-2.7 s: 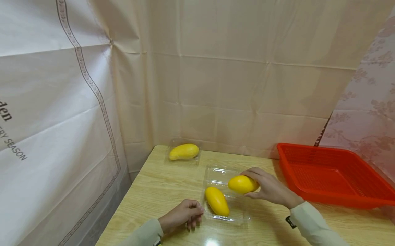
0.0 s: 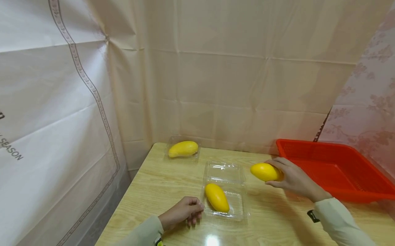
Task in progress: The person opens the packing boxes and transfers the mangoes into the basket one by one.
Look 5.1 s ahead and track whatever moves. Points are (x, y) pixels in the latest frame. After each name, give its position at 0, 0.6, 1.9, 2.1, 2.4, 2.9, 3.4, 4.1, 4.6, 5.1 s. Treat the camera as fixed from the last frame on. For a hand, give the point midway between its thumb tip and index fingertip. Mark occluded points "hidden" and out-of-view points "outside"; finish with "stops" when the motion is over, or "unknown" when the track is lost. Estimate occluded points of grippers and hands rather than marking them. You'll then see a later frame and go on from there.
yellow mango: (266, 172) (271, 171) (288, 167) (290, 167) (295, 166) (301, 165) (304, 164) (309, 165) (311, 167) (311, 169)
right hand: (265, 174) (271, 173) (286, 170) (289, 169) (294, 168) (300, 167) (304, 167) (309, 169) (310, 171) (310, 174)

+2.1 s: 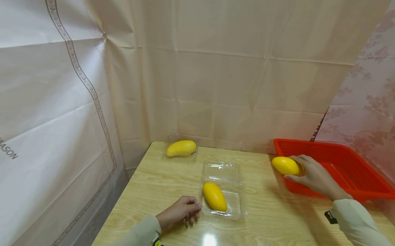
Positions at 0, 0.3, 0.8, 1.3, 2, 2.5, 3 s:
yellow mango: (288, 166) (292, 165) (298, 164) (301, 163) (306, 165) (308, 166) (308, 169)
right hand: (287, 169) (292, 167) (297, 166) (301, 167) (306, 169) (307, 170) (307, 173)

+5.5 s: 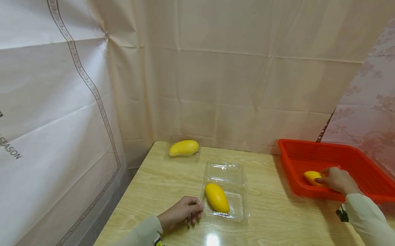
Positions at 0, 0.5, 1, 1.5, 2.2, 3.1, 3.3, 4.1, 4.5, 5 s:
right hand: (317, 179) (308, 172) (292, 168) (276, 170) (257, 177) (236, 187) (233, 190) (220, 199) (218, 198) (221, 196)

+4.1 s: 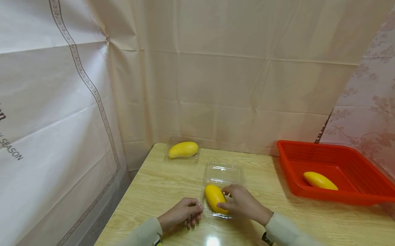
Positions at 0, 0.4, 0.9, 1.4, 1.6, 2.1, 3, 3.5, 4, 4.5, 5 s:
yellow mango: (215, 198) (215, 198) (215, 198) (216, 200) (217, 200) (217, 200) (221, 196) (225, 192) (231, 188) (237, 182) (244, 179)
right hand: (219, 200) (218, 199) (221, 197) (220, 200) (219, 201) (218, 202) (222, 198) (227, 194) (232, 189) (239, 184) (245, 181)

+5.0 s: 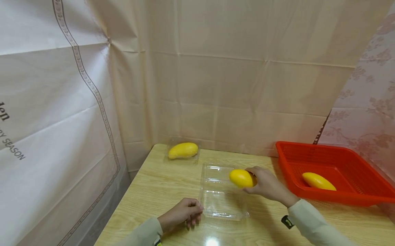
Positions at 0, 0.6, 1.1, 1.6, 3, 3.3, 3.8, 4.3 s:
yellow mango: (243, 179) (252, 173) (260, 169) (268, 167) (284, 162) (287, 162) (293, 162) (299, 161)
right hand: (244, 181) (253, 175) (260, 172) (266, 169) (283, 165) (286, 165) (293, 165) (300, 164)

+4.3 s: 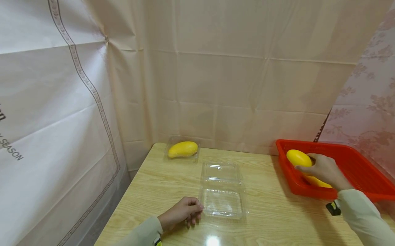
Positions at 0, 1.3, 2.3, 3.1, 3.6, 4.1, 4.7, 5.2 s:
yellow mango: (299, 159) (307, 169) (304, 175) (304, 179) stops
right hand: (300, 163) (308, 173) (306, 178) (306, 175) (302, 172) (293, 168) (280, 168) (269, 176)

